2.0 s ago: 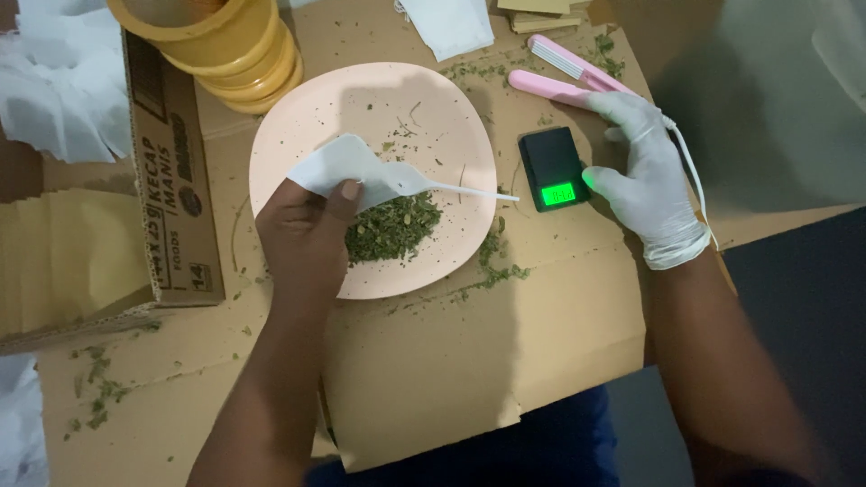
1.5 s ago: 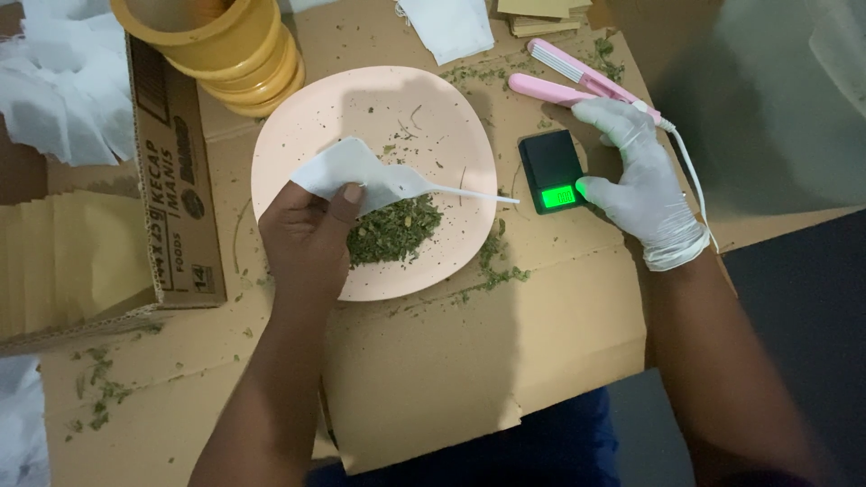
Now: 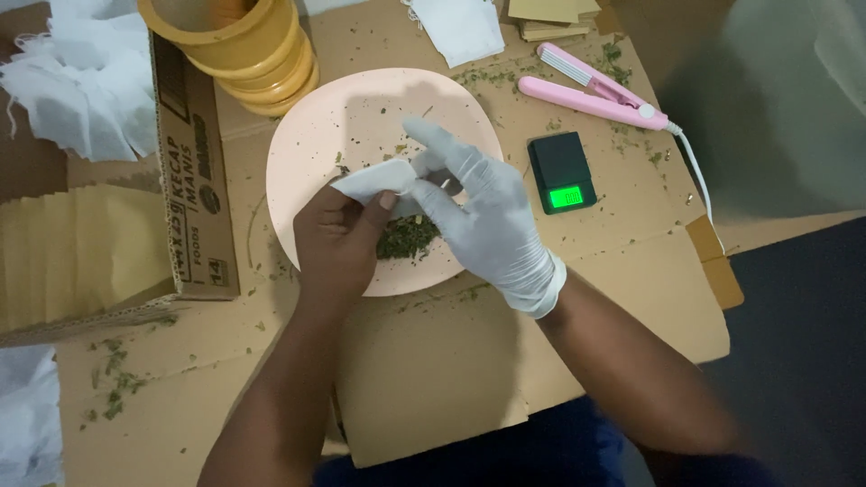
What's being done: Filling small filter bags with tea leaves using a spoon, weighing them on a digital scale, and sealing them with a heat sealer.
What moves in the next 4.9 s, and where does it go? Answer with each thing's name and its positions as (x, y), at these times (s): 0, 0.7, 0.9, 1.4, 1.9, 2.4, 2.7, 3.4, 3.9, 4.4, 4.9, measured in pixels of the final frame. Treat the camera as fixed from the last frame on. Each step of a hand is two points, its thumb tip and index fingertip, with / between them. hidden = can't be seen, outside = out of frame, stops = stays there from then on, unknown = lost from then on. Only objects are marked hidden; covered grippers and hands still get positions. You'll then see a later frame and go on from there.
white filter bag: (379, 183) (562, 129) (572, 139) (563, 145) stops
left hand: (381, 195)/(378, 170) (389, 196)/(386, 180) stops
right hand: (412, 182)/(412, 125) (599, 126)/(612, 62) (598, 135)/(617, 81) (591, 141)/(600, 76) (607, 131)/(605, 88) (618, 126)/(615, 91) (617, 126)/(613, 92) (616, 127)/(618, 90) (618, 128)/(613, 89) (615, 130)/(611, 87) (596, 127)/(590, 95)

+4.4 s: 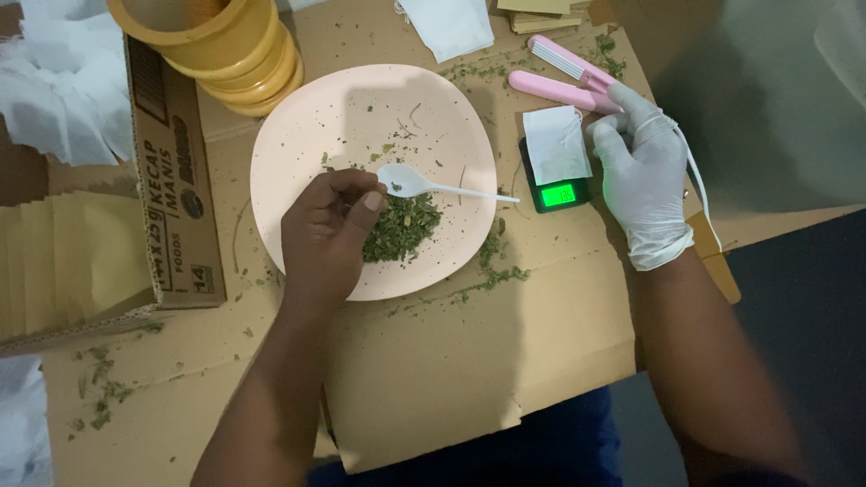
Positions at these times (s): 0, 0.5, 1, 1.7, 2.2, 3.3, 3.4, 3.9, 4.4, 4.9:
white filter bag: (555, 145) (558, 142) (509, 132) (304, 161) (299, 161) (344, 183) (352, 186) (365, 171) stops
white plastic spoon: (438, 188) (438, 188) (438, 188) (420, 187) (429, 174) (397, 149) (396, 161) (421, 149) (415, 162) (420, 156)
left hand: (375, 196)/(374, 183) (376, 196)/(375, 184) (389, 201)/(386, 171) (280, 161)/(290, 159) (259, 162)/(280, 173) (314, 184)/(324, 189) (322, 187)/(335, 187) (347, 205)/(322, 140) (345, 201)/(330, 157) (345, 199)/(333, 160)
right hand: (608, 125)/(603, 80) (587, 122)/(581, 89) (553, 116)/(569, 67) (445, 191)/(441, 165) (457, 181)/(461, 175) (432, 143)/(414, 133) (417, 159)/(409, 141) (446, 141)/(433, 128) (422, 172)/(426, 157) (438, 159)/(429, 150)

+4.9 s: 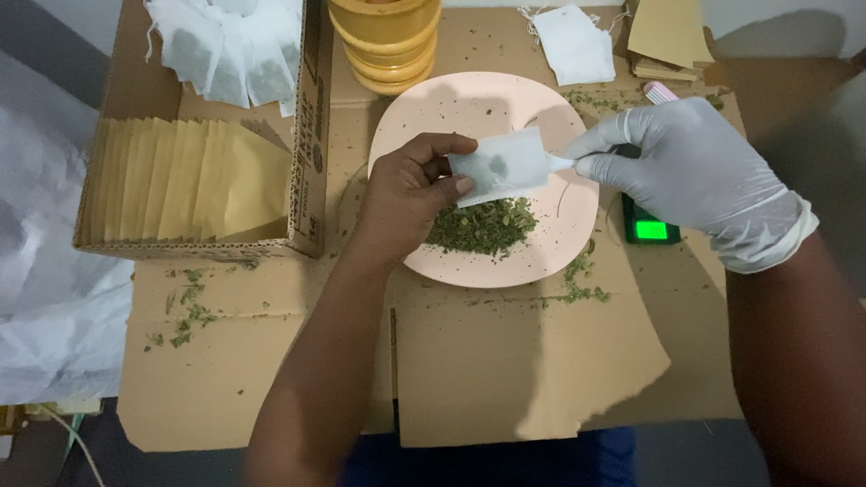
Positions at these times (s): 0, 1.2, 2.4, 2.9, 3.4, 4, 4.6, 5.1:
white filter bag: (498, 166) (501, 171) (444, 133) (460, 144) (479, 158) stops
white plastic spoon: (560, 162) (561, 171) (544, 190) (548, 197) stops
left hand: (470, 186)/(471, 149) (472, 189)/(473, 151) (436, 146)/(441, 132) (457, 148)/(460, 144) (476, 162)/(479, 162) (470, 165)/(467, 164) stops
right hand: (575, 170)/(565, 160) (573, 176)/(552, 173) (557, 200)/(551, 191) (650, 174)/(646, 153) (666, 181)/(687, 149) (653, 188)/(677, 147) stops

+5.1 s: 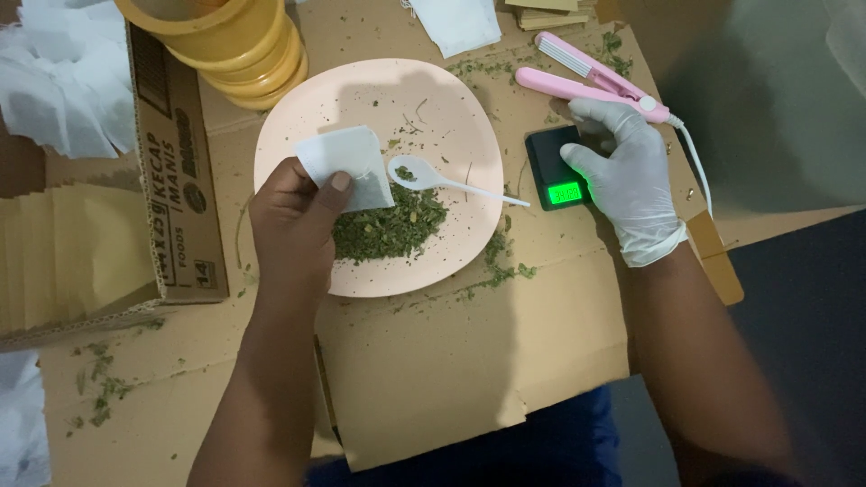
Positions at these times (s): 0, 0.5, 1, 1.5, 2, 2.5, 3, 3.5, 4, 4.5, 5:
white filter bag: (346, 168) (345, 168) (344, 168) (346, 167) (345, 168) (345, 168) (345, 168) (367, 176) (391, 175) (577, 118) (570, 134)
left hand: (341, 173)/(343, 170) (340, 174)/(341, 169) (335, 176)/(338, 171) (345, 176)/(341, 167) (343, 176)/(341, 159) (344, 176)/(341, 164) (345, 176)/(340, 165) (366, 186)/(363, 165) (378, 195)/(376, 175) (359, 183)/(362, 173) (360, 185)/(362, 174)
right hand: (559, 148)/(571, 102) (559, 150)/(570, 105) (559, 150)/(571, 103) (602, 158)/(600, 81) (594, 181)/(582, 99) (596, 182)/(578, 105) (596, 175)/(574, 97) (472, 186)/(464, 119) (411, 174)/(410, 114) (596, 117)/(617, 58) (583, 132)/(594, 69)

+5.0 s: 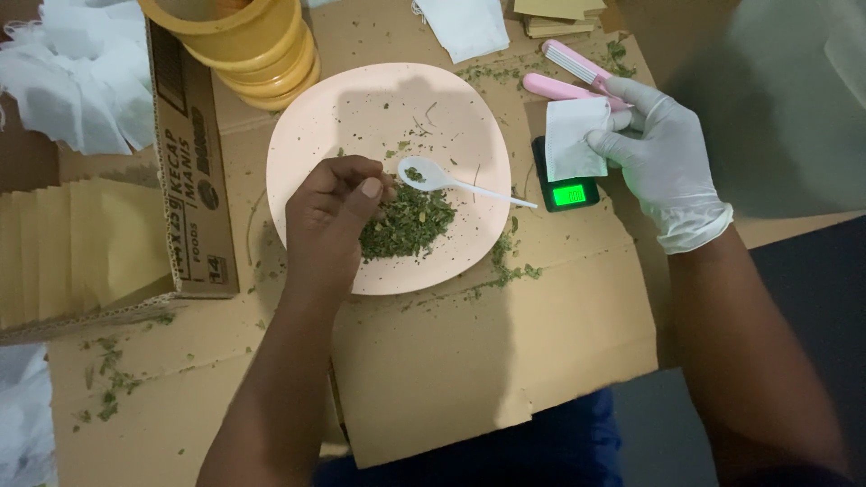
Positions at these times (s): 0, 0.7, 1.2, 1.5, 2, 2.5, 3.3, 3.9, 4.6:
right hand: (589, 136)/(601, 76) (588, 128)/(596, 83) (628, 112)/(622, 84) (637, 107)/(627, 85) (637, 107)/(627, 85) (637, 108)/(627, 85) (637, 108)/(626, 85) (603, 111)/(603, 77) (615, 96)/(611, 64)

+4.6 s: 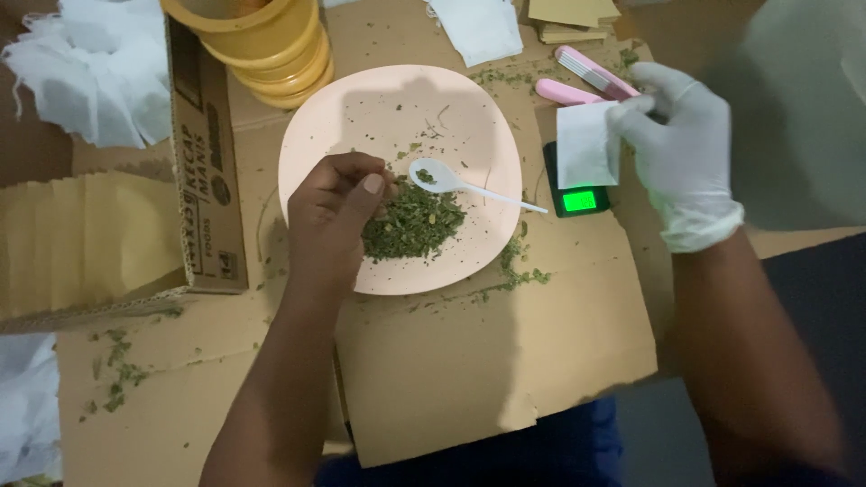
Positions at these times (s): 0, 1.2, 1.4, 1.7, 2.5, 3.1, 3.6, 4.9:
white filter bag: (589, 143) (345, 164) (344, 166) (347, 168) (388, 191) (391, 193) stops
white plastic spoon: (468, 188) (457, 186) (461, 185) (463, 182) (457, 148) (458, 149) stops
left hand: (375, 178)/(380, 168) (315, 153)/(330, 151) (307, 154)/(322, 158) (307, 156)/(326, 162) (364, 180)/(369, 189) (367, 182)/(371, 190) (372, 183)/(374, 187) (376, 186)/(377, 187)
right hand: (630, 103)/(627, 72) (463, 194)/(471, 166) (469, 197)/(480, 184) (474, 194)/(482, 184) (485, 135)/(481, 144) (487, 142)/(480, 144) (471, 146)/(470, 137) (487, 161)/(483, 141)

